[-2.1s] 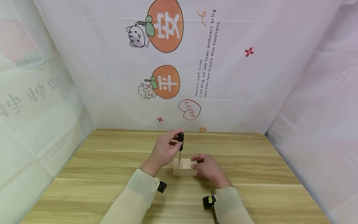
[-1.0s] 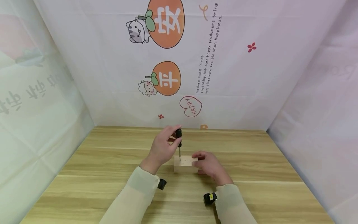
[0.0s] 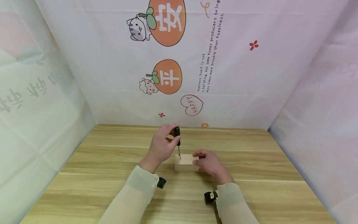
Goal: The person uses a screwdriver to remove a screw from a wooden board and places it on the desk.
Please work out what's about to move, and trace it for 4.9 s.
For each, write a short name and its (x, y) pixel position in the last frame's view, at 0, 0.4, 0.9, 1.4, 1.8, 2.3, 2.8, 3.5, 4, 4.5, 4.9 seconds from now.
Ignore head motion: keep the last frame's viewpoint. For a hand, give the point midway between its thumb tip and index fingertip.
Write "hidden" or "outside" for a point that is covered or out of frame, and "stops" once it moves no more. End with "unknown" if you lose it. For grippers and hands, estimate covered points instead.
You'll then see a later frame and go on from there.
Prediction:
black-handled screwdriver: (178, 141) (178, 140) (173, 140) (167, 143) (162, 148) (157, 159) (151, 168) (150, 169) (154, 170) stops
small metal screw: (180, 157) (178, 158) (166, 159) stops
left hand: (184, 131) (183, 131) (178, 128) (171, 128) (165, 131) (162, 142) (159, 151) (158, 155) (158, 157) (158, 147) (165, 144)

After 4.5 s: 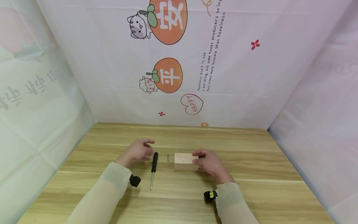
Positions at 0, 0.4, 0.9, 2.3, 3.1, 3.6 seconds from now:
small metal screw: (168, 158) (168, 158) (168, 158) (170, 171) (172, 180) (180, 180)
left hand: (158, 146) (165, 144) (171, 148) (175, 166) (173, 170) (174, 167)

